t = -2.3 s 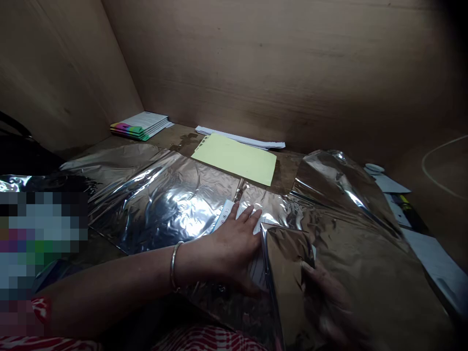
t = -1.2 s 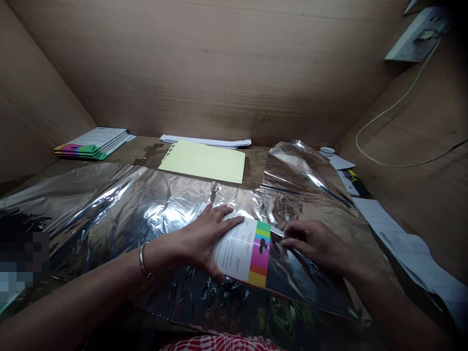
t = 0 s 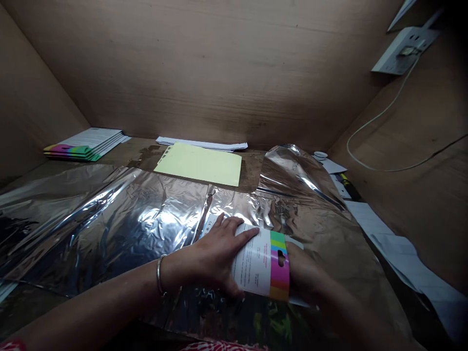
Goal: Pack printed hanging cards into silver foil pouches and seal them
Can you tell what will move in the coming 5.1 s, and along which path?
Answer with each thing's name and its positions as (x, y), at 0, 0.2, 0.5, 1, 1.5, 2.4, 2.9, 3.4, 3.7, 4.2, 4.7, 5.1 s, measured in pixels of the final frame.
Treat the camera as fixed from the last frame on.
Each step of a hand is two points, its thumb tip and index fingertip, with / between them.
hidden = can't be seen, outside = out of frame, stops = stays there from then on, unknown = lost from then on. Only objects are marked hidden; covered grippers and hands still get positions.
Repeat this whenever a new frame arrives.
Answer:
printed card sleeve with rainbow header: (253, 260) (254, 261) (254, 262) (256, 245) (247, 248) (241, 237) (238, 235) (241, 236) (241, 236) (243, 238) (249, 232) (239, 217)
left hand: (239, 298)/(259, 230) (238, 298)/(258, 230) (240, 295)/(266, 230) (240, 256)/(248, 227) (258, 256)/(253, 251) (250, 259)/(248, 252) (243, 270)/(246, 247) (244, 272)/(241, 239) (237, 263)/(240, 242) (234, 274)/(243, 255) (233, 275)/(245, 257) (212, 191)/(212, 181)

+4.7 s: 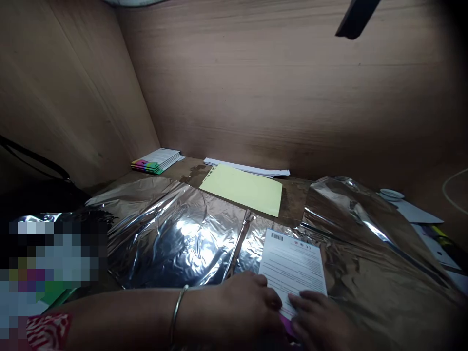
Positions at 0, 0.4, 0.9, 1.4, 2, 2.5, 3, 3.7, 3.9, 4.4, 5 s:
printed card sleeve with rainbow header: (292, 278) (277, 251) stops
yellow sticker sheet: (243, 188) (243, 187) (253, 185) (248, 191) (246, 193) stops
left hand: (273, 329)/(287, 309) (251, 216)/(251, 206) (241, 193)/(248, 200) (247, 197)/(250, 198) (247, 198)/(249, 197) (249, 198)/(252, 203) stops
right hand: (296, 292)/(286, 284) (269, 190)/(270, 194) (285, 192)/(282, 189) (276, 194)/(276, 192) (256, 196)/(254, 193) (256, 197)/(255, 197) (257, 197)/(254, 198) (257, 197)/(254, 201) (257, 198)/(255, 199) (256, 198)/(252, 200) (258, 197)/(255, 196)

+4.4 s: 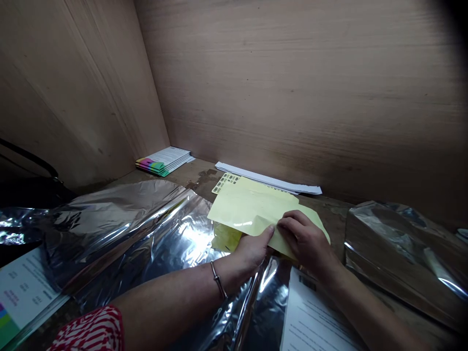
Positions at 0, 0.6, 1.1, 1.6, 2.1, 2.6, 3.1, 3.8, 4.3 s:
printed card sleeve with rainbow header: (318, 320) (318, 320) (318, 320) (318, 320) (318, 320) (318, 320) (318, 320) outside outside
yellow sticker sheet: (268, 217) (266, 219) (266, 218) (264, 219) (264, 219) (263, 219) (267, 218) (264, 203) (264, 203)
left hand: (274, 224)/(275, 230) (272, 224)/(274, 229) (271, 223)/(274, 234) (269, 222)/(274, 227) (270, 221)/(275, 230) (270, 222)/(275, 229) (271, 221)/(275, 231) outside outside
right hand: (282, 226)/(277, 228) (286, 225)/(281, 222) (280, 227)/(278, 231) (284, 229)/(285, 226) (284, 227)/(283, 227) (284, 226)/(283, 226) (290, 226)/(290, 229) outside outside

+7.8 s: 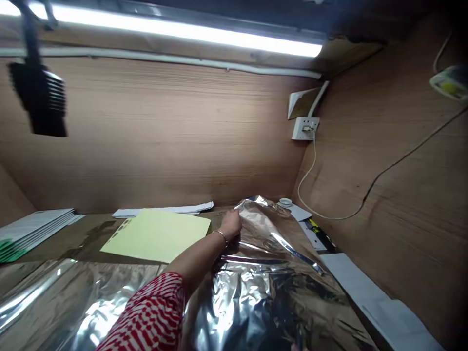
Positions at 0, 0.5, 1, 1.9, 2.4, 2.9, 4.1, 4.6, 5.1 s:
large silver foil balloon: (234, 297) (231, 294) (263, 347) outside outside outside outside outside outside
left hand: (244, 218)/(241, 214) (245, 201)/(242, 200) outside outside (256, 297)/(256, 266) (260, 318)/(250, 275) (251, 314)/(247, 276) stops

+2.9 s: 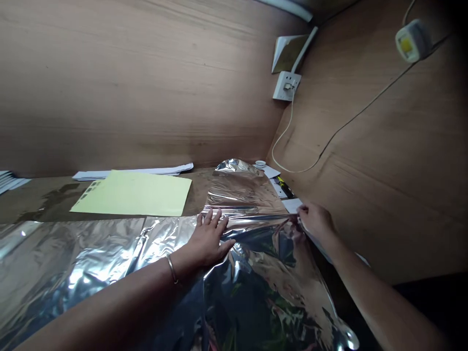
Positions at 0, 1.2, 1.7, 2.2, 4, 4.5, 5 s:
large silver foil balloon: (208, 283) (208, 281) (210, 281) (210, 278) (114, 284) outside (213, 318)
left hand: (235, 242)/(228, 218) (229, 240)/(226, 219) (229, 241)/(226, 219) (229, 241)/(225, 218) outside (64, 283)/(44, 305) (236, 270)/(241, 242)

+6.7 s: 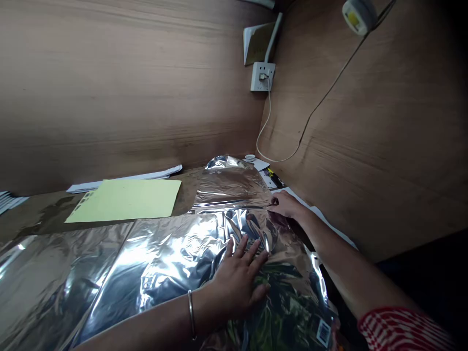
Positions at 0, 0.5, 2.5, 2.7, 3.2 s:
large silver foil balloon: (216, 273) (213, 273) (236, 247) (244, 244) (223, 253)
left hand: (272, 289)/(269, 253) (270, 291)/(268, 252) (160, 206)/(172, 204) (192, 231)/(199, 227) (181, 277)/(193, 255)
right hand: (264, 201)/(268, 201) (279, 235)/(283, 237) unknown

